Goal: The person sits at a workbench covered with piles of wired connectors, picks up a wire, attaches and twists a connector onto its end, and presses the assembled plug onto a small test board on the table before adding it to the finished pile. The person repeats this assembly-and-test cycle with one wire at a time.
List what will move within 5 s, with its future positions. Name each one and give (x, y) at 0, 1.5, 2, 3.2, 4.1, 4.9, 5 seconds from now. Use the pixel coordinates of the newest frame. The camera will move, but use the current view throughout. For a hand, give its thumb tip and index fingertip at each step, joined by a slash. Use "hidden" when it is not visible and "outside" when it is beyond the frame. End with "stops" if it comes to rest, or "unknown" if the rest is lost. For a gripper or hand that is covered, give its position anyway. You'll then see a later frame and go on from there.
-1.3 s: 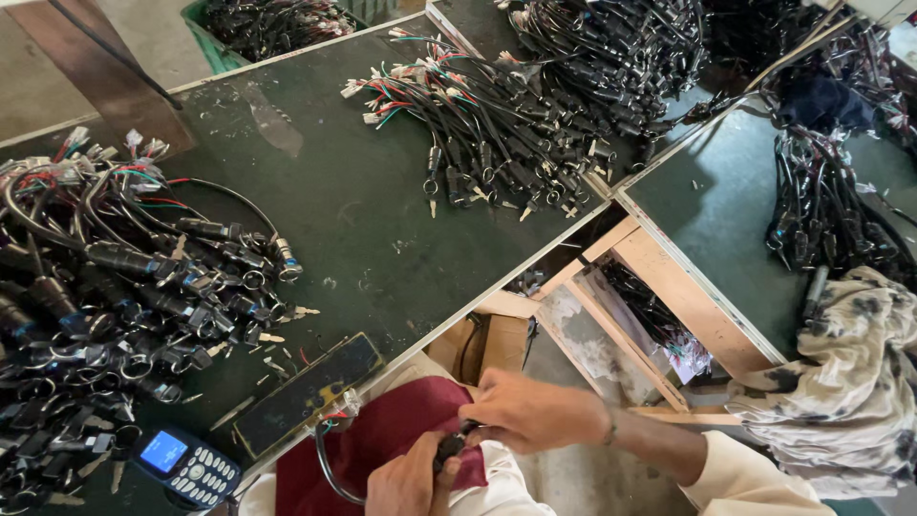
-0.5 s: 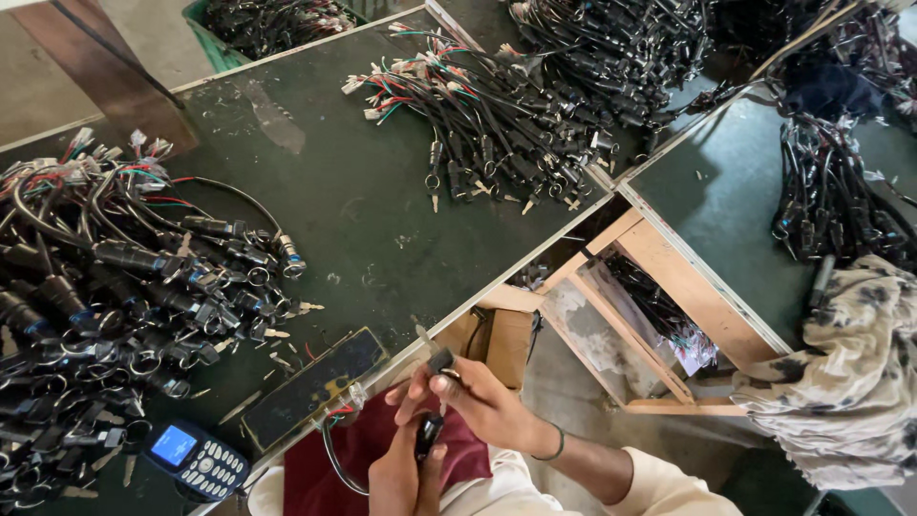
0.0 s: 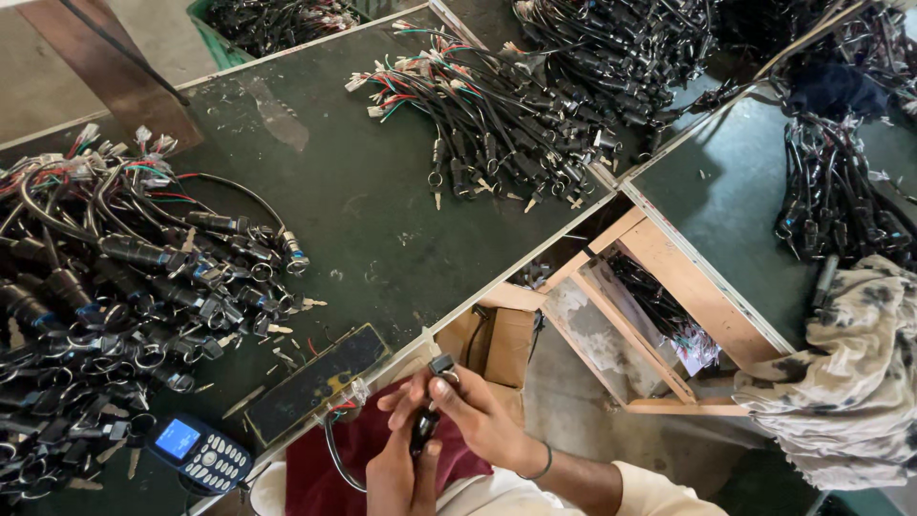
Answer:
black ignition switch with wires: hidden hidden hidden (522, 177) (363, 387) (419, 458) (414, 472)
left hand: (433, 441)/(418, 402) (180, 422)/(135, 388) (100, 378)/(50, 342) (54, 253)/(8, 222) (356, 389)/(377, 388) (426, 443)/(439, 455) (410, 439)/(426, 452)
right hand: (438, 379)/(418, 398) (473, 353)/(459, 354) (522, 110)/(528, 80) (523, 117)/(513, 127) (411, 354)/(389, 355) (447, 435)/(452, 427) (457, 461)/(450, 446)

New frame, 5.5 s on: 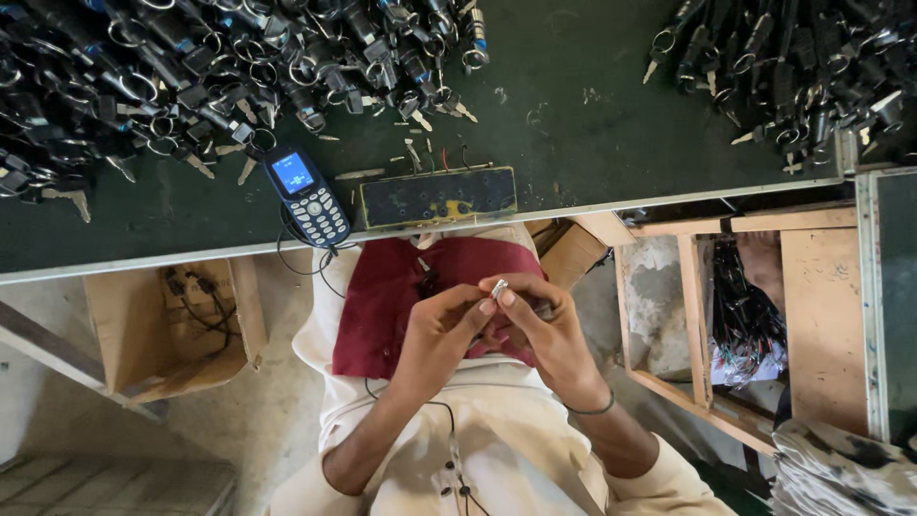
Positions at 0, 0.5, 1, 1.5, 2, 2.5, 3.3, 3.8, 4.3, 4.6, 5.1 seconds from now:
black ignition switch with wires: (473, 312) (466, 315) (462, 315) (462, 315) (455, 313) (460, 313) (457, 302) (453, 308) (459, 306) stops
left hand: (491, 305)/(498, 305) (484, 304)/(498, 313) (486, 307)/(488, 308) (479, 311)/(481, 309) (480, 303)/(472, 314) (469, 290)/(475, 304) (455, 242)/(459, 249) (454, 241)/(458, 250) (442, 239)/(440, 243) (443, 246)/(438, 259) (445, 243)/(441, 257)
right hand: (507, 298)/(489, 292) (500, 293)/(491, 289) (495, 286)/(484, 283) (482, 294)/(478, 295) (485, 290)/(478, 292) (494, 284)/(486, 268) (501, 253)/(492, 259) (481, 241)/(476, 256) (459, 243)/(455, 249) (461, 236)/(457, 245) (463, 237)/(456, 242)

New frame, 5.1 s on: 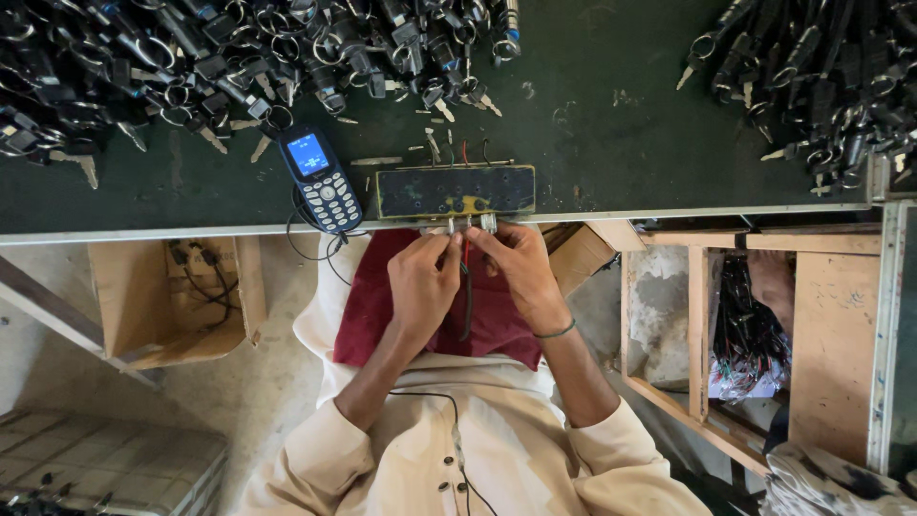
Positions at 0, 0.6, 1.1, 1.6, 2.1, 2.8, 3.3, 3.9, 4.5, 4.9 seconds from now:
black ignition switch with wires: (467, 301) (456, 301) (456, 299) (455, 293) (453, 294) (515, 308) (516, 292) (504, 276) (467, 226) hidden
pair of keys on a ring: hidden hidden hidden hidden hidden (543, 306) (573, 250) (544, 286) (511, 311) hidden
left hand: (456, 237)/(450, 251) (439, 233)/(438, 239) (441, 236)/(434, 248) (439, 226)/(440, 238) (443, 214)/(438, 227) (521, 334)/(508, 311) (524, 317)/(520, 272) (496, 312)/(502, 264) (475, 258)/(453, 176) outside
right hand: (475, 232)/(467, 236) (473, 230)/(467, 231) (473, 232)/(466, 233) (433, 277)/(429, 274) (483, 285)/(474, 262) (560, 319)/(554, 308) (555, 267)/(536, 259) (522, 267)/(520, 249) (826, 242)/(809, 215) (675, 235)/(665, 213)

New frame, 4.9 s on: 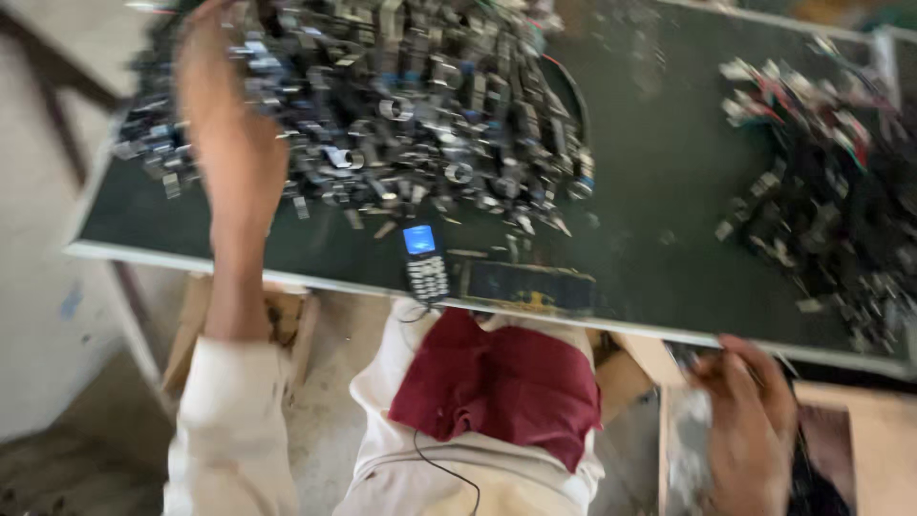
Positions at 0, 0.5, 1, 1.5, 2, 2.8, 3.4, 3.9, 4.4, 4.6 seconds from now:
black ignition switch with wires: hidden (846, 221) outside (522, 344) (508, 358) (512, 375) (521, 357) (515, 367) (514, 375) (507, 377)
left hand: (260, 120)/(260, 34) (519, 410)/(539, 401) (515, 379)/(529, 361) (521, 321)/(539, 331) (514, 354)/(523, 352) (510, 355)/(513, 354) (531, 351)/(543, 347) (539, 367)/(541, 375) (538, 373)/(536, 382) (535, 375)/(533, 384)
right hand: (719, 361)/(709, 340) (813, 202)/(872, 199) outside (599, 355)/(568, 343) (565, 322)/(558, 319) (542, 343)/(530, 340) (584, 339)/(567, 332) (555, 340)/(542, 341) (552, 352)/(542, 353) (548, 350)/(540, 359)

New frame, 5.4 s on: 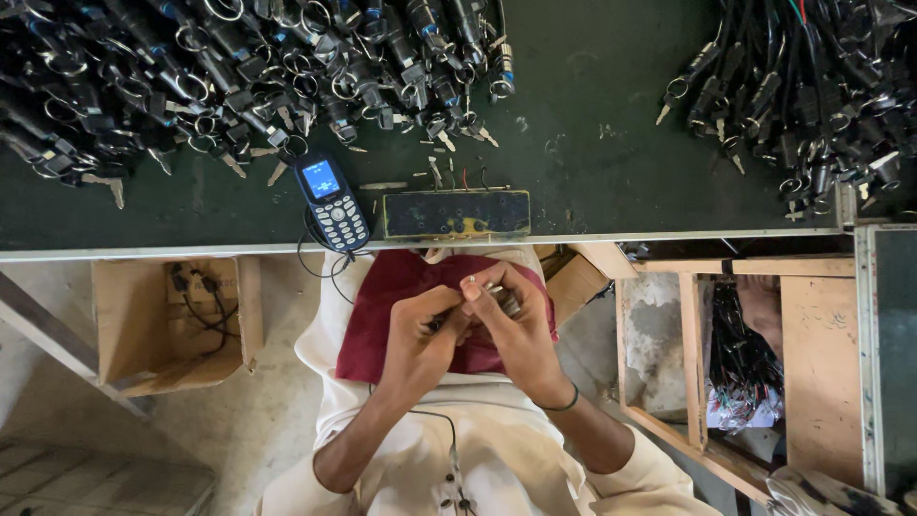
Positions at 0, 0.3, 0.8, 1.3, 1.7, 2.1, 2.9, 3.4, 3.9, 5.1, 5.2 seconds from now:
left hand: (471, 306)/(473, 318) (472, 308)/(474, 315) (468, 306)/(472, 311) (466, 304)/(472, 314) (472, 313)/(474, 314) (482, 324)/(482, 328) (468, 263)/(477, 270) (465, 257)/(472, 257) (465, 257)/(471, 259) (452, 264)/(444, 270) (453, 264)/(446, 270)
right hand: (478, 288)/(472, 287) (491, 280)/(489, 286) (481, 290)/(479, 292) (495, 284)/(486, 290) (488, 298)/(487, 307) (489, 307)/(492, 312) (511, 270)/(494, 265) (486, 256)/(484, 276) (488, 253)/(481, 272) (470, 254)/(466, 259) (471, 255)/(466, 259)

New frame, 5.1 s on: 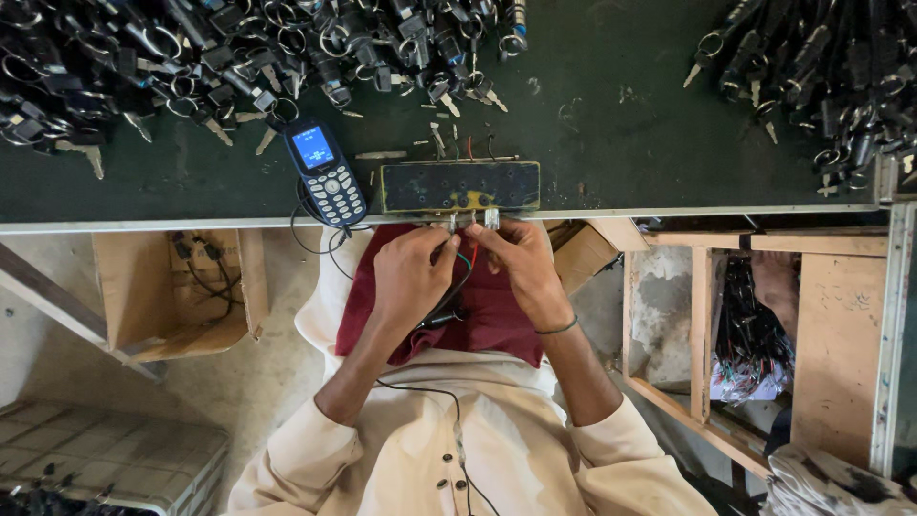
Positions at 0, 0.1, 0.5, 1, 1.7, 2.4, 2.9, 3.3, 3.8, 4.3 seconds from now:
black ignition switch with wires: (447, 308) (447, 309) (450, 307) (444, 308) (441, 302) (497, 292) (506, 297) (494, 298) (502, 287) (484, 286)
pair of keys on a ring: hidden hidden hidden hidden hidden hidden (533, 295) (736, 195) (568, 247) (515, 278)
left hand: (455, 238)/(447, 244) (456, 238)/(449, 245) (459, 229)/(452, 237) (445, 235)/(441, 235) (446, 218)/(453, 230) (497, 307)/(496, 270) (500, 315)/(485, 303) (516, 315)/(506, 295) (514, 301)/(505, 278) (495, 304)/(483, 284)
right hand: (475, 227)/(470, 232) (475, 229)/(470, 233) (476, 226)/(472, 233) (476, 226)/(469, 227) (469, 317)/(448, 298) (524, 296)/(515, 274) (519, 308)/(521, 294) (659, 221)/(657, 201) (558, 252)/(547, 236) (503, 286)/(496, 259)

